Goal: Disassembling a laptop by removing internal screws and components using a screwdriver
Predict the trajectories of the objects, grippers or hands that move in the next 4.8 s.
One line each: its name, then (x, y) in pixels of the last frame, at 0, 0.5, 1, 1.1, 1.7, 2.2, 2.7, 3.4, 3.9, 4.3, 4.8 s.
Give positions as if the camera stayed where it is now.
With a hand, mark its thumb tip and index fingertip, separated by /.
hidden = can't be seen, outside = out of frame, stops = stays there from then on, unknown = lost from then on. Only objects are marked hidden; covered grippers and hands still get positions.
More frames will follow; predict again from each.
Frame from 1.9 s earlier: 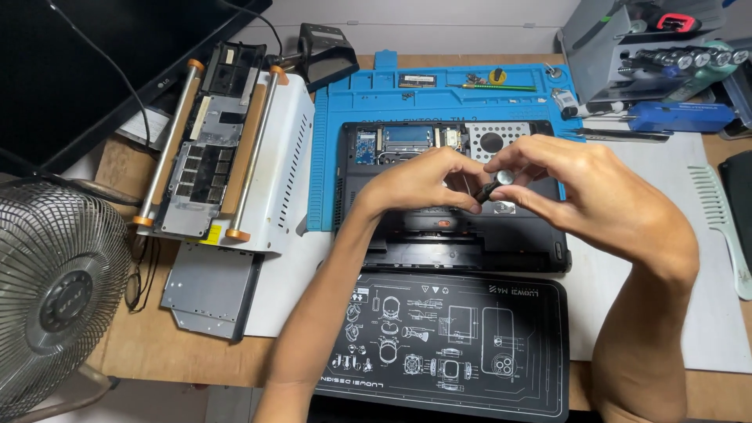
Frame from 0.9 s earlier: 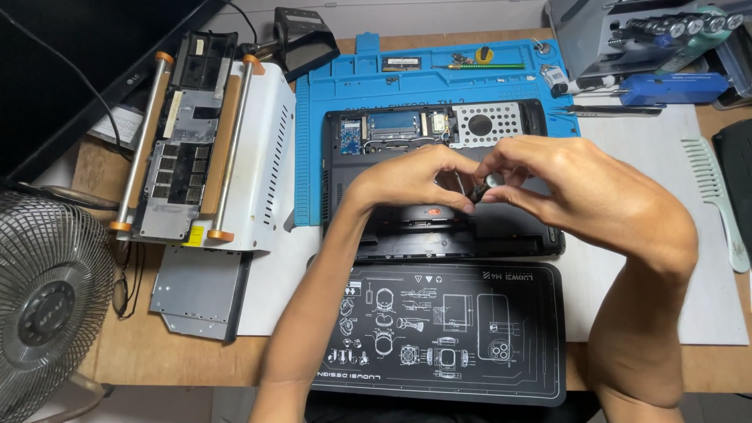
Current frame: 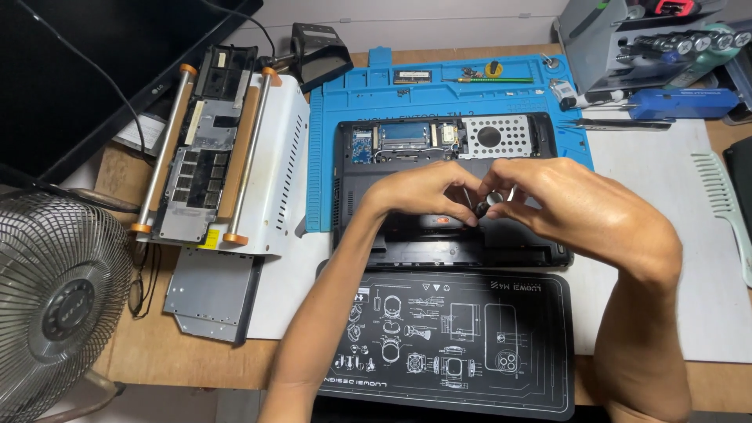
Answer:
left hand: (478, 228)/(477, 219) (481, 230)/(476, 217) (489, 231)/(483, 208) (489, 231)/(481, 208) (462, 214)/(491, 205) (474, 219)/(501, 206) (481, 229)/(492, 212) (480, 221)/(488, 216) (480, 220)/(484, 216) (487, 226)/(487, 210) (488, 232)/(491, 207)
right hand: (499, 211)/(498, 209) (497, 211)/(493, 208) (502, 206)/(502, 203) (505, 206)/(501, 204) (502, 212)/(496, 213) (495, 216)/(499, 209) (492, 216)/(505, 213) (497, 215)/(500, 215) (493, 215)/(516, 215) (504, 211)/(494, 209) (501, 210)/(497, 208)

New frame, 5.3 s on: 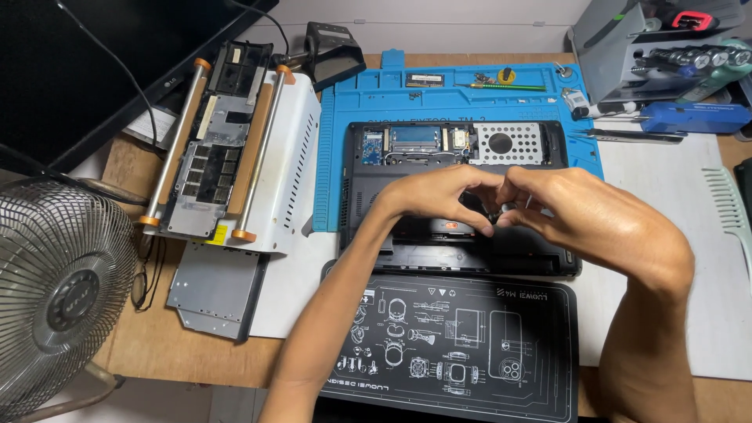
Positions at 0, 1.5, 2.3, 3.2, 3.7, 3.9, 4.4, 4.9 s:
left hand: (495, 235)/(503, 215) (494, 229)/(498, 222) (494, 236)/(497, 223) (413, 120)/(416, 126) (414, 99)/(404, 104) (407, 98)/(404, 103) (402, 94)/(400, 109) (398, 97)/(399, 101)

